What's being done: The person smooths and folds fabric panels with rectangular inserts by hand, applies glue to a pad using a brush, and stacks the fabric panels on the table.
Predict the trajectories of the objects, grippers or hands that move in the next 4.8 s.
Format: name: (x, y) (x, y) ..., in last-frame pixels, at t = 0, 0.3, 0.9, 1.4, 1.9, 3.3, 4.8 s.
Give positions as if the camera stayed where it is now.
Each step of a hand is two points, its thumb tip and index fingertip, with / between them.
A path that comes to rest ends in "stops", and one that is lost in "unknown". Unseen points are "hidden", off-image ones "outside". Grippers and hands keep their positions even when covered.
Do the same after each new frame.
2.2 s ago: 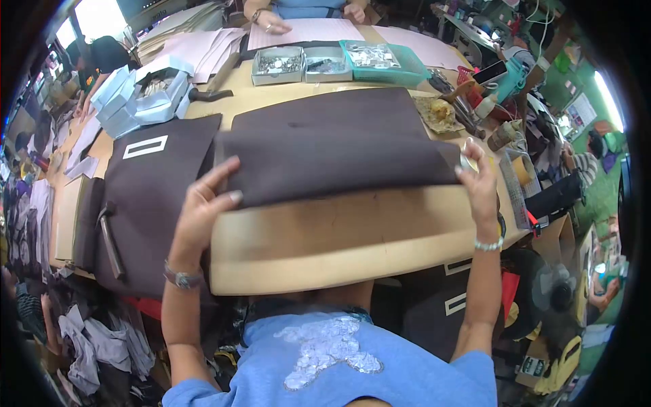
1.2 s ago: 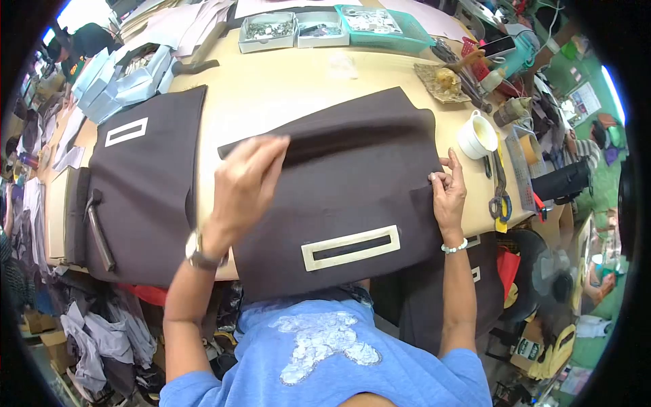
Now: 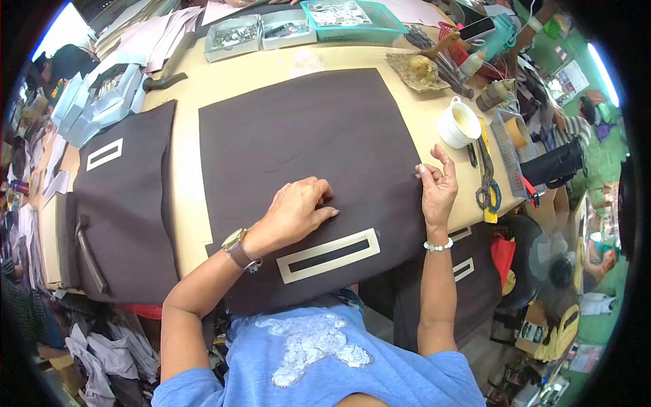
dark brown fabric panel with rectangular insert: (308, 178) (308, 180) (318, 186) (320, 156) (317, 153) (315, 150) (351, 195)
left hand: (334, 211)/(326, 198) (342, 211)/(329, 207) (337, 175)/(332, 172) (304, 87)/(317, 81) (302, 83)/(315, 75) (304, 263)/(293, 213) (265, 152)/(256, 129)
right hand: (421, 167)/(435, 146) (424, 166)/(437, 147) (458, 167)/(461, 154) (461, 179)/(467, 165) (458, 180)/(464, 165) (331, 241)/(355, 200) (457, 206)/(493, 208)

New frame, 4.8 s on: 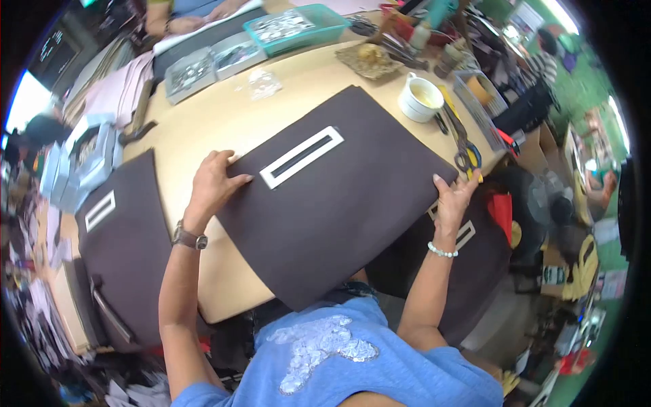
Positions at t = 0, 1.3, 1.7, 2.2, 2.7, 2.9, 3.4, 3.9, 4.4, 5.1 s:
dark brown fabric panel with rectangular insert: (331, 193) (536, 267) (502, 271) (436, 289) stops
dark brown fabric panel with rectangular insert: (127, 249) (127, 249) (127, 249) (127, 249) (127, 249) (127, 249) (135, 272) (143, 269) (278, 207) (315, 208)
left hand: (244, 175)/(231, 156) (463, 284)/(478, 269) (439, 292)/(451, 274) (429, 298)/(440, 276) (165, 253)/(132, 243) (156, 266)/(128, 259) (109, 305)/(92, 303) (108, 309)/(93, 303) (239, 255)/(216, 225) (257, 226)/(233, 184)
right hand: (436, 176)/(474, 167) (519, 300)/(531, 300) (494, 302)/(494, 312) (499, 293)/(518, 301) (305, 204)/(305, 163) (177, 240)/(161, 193) (145, 217)/(143, 177) (160, 211)/(161, 159) (371, 168)/(392, 133) (418, 115)/(436, 94)

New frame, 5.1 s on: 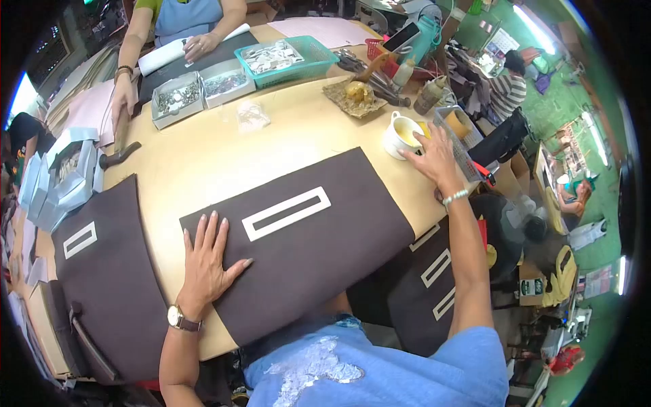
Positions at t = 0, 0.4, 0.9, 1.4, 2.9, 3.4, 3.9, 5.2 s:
right hand: (403, 154)/(419, 133) (391, 135)/(409, 138) (406, 166)/(392, 161) (342, 214)/(318, 193) (281, 235)/(260, 209) (270, 226)/(238, 210) (295, 242)/(256, 239) (374, 147)/(378, 123)

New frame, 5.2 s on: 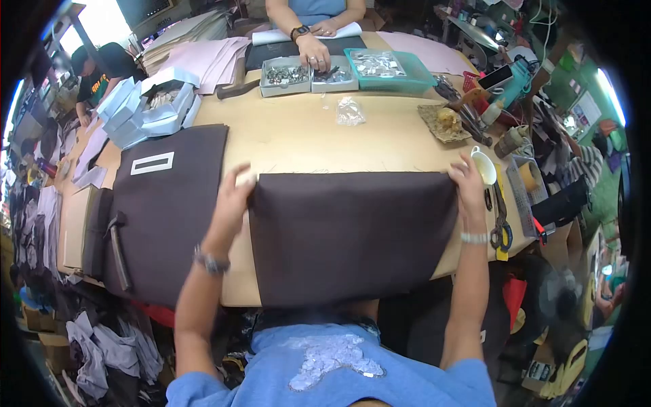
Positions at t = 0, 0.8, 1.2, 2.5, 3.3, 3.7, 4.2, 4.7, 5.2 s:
dark brown fabric panel with rectangular insert: (349, 234) (332, 90) (348, 205) (348, 174) (356, 177) (356, 178) (367, 219) (376, 217) (381, 219)
left hand: (251, 178)/(252, 169) (205, 126)/(210, 106) (263, 267)/(264, 237) (276, 135)/(268, 113) (276, 257)/(273, 231) (265, 242)/(275, 227) (328, 274)/(330, 243) (295, 186)/(286, 177) (294, 188)/(301, 168)
right hand: (450, 171)/(459, 151) (478, 101)/(488, 80) (457, 239)/(470, 214) (420, 123)/(433, 98) (442, 227)/(468, 211) (443, 221)/(462, 204) (477, 226)/(508, 228) (470, 236)/(505, 235) (465, 236)/(497, 231)

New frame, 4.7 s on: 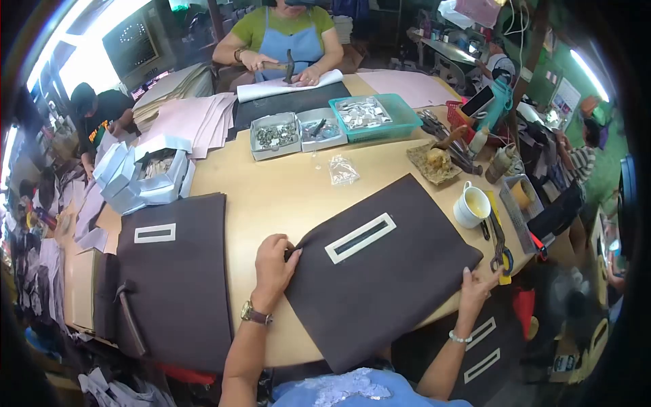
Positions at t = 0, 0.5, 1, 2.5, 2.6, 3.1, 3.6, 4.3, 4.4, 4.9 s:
dark brown fabric panel with rectangular insert: (378, 270) (378, 272) (379, 275) (376, 276) (374, 277) (375, 276) (372, 280) (390, 291) (395, 294) (447, 324)
left hand: (298, 254)/(289, 246) (298, 258)/(302, 238) (304, 261)/(300, 230) (304, 259)/(311, 251) (304, 259)/(311, 250) (307, 259)/(311, 250) (309, 260)/(312, 250) (303, 265)/(317, 251) (303, 268)/(319, 256) (326, 271)/(342, 252)
right hand: (470, 272)/(504, 263) (466, 273)/(496, 261) (460, 272)/(492, 262) (465, 273)/(490, 263) (465, 274)/(491, 264) (465, 274)/(489, 264) (464, 274)/(490, 265) (463, 271)/(491, 267) (459, 270)/(490, 268) (495, 312)/(521, 308)

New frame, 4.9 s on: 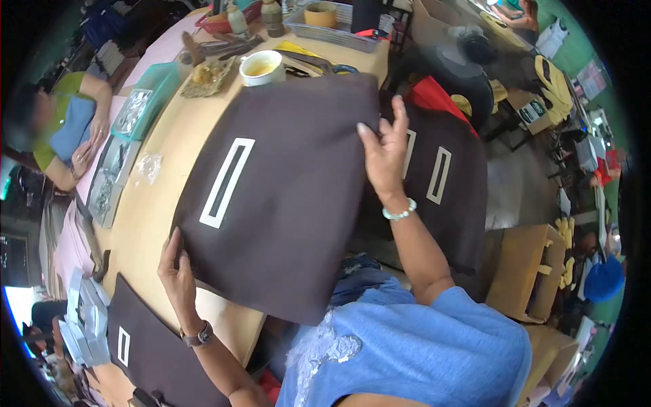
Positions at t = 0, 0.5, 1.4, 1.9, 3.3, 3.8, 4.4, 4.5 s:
dark brown fabric panel with rectangular insert: (280, 198) (412, 151) (284, 260) stops
glue pad with wooden brush: (207, 77) (207, 77) (207, 77) (201, 81) (180, 204) stops
left hand: (181, 254)/(176, 228) (349, 194)/(347, 166) (363, 226)/(345, 200) (289, 268)/(278, 237) (191, 231)/(146, 222) stops
right hand: (360, 127)/(393, 96) (463, 142)/(481, 126) (286, 85)/(290, 47) (192, 77)/(211, 35) (190, 187)/(164, 186) (194, 215)/(179, 214) (200, 239)/(169, 213) (201, 239)/(172, 213)

